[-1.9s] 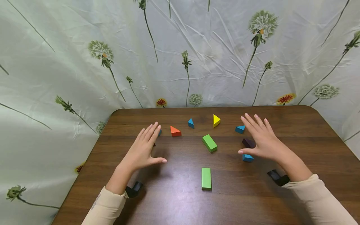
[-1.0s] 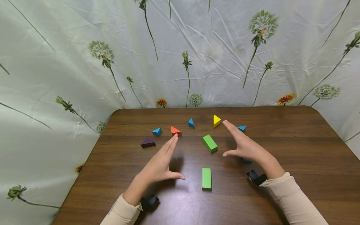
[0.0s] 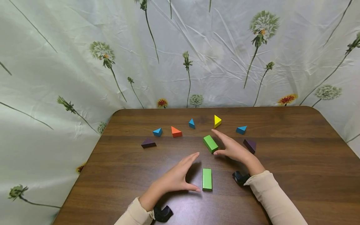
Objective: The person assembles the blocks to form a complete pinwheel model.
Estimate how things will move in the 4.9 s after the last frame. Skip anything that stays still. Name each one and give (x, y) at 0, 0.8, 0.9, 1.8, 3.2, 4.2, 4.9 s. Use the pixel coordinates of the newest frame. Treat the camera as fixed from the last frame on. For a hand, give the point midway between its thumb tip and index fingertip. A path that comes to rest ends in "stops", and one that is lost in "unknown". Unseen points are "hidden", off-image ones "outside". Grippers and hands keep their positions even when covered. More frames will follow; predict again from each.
green rectangular block: (208, 179) (208, 179) (207, 179) (209, 170) (209, 166) stops
left hand: (198, 172) (205, 178) (205, 179) (207, 171) (206, 167) (207, 163) (208, 162)

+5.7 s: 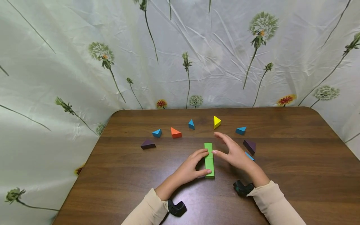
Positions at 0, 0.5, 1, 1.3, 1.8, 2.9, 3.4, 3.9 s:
right hand: (213, 143) (229, 146) (241, 152) (244, 155) (245, 157) (246, 159) (246, 160) (244, 154)

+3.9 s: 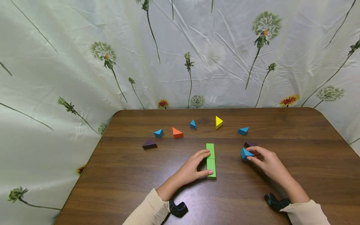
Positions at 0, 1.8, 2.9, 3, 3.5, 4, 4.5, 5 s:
small blue triangular block: (246, 154) (212, 136) (210, 138) (210, 138) (209, 139) stops
right hand: (246, 155) (211, 137) (210, 137) (210, 137) (208, 137) (206, 138) stops

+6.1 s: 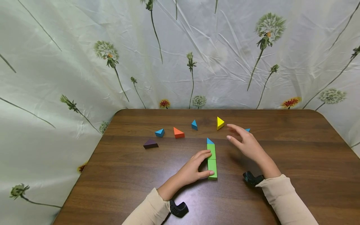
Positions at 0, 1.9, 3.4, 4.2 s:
dark purple triangular block: hidden (253, 148) (243, 137) (226, 135)
right hand: (226, 132) (255, 148) (244, 138) (226, 134)

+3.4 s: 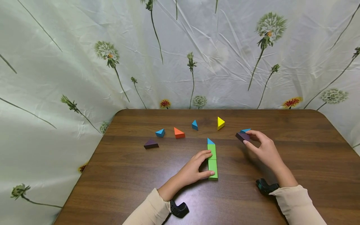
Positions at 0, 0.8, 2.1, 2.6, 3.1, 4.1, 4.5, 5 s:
dark purple triangular block: (244, 137) (226, 135) (220, 141) (218, 142) (215, 141) stops
right hand: (245, 138) (227, 135) (220, 141) (221, 142) (218, 142) (216, 143) (217, 141) (222, 134)

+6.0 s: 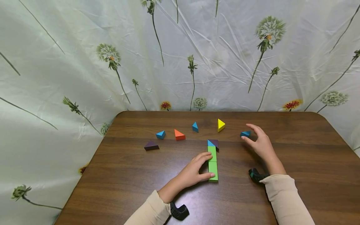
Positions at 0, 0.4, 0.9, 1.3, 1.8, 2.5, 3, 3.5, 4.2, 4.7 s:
small blue triangular block: (246, 134) (246, 134) (246, 134) (246, 134) (243, 131) (231, 130) (222, 130) (217, 132) (215, 135) (215, 135)
right hand: (244, 131) (246, 132) (248, 133) (248, 133) (245, 130) (233, 129) (223, 129) (217, 131) stops

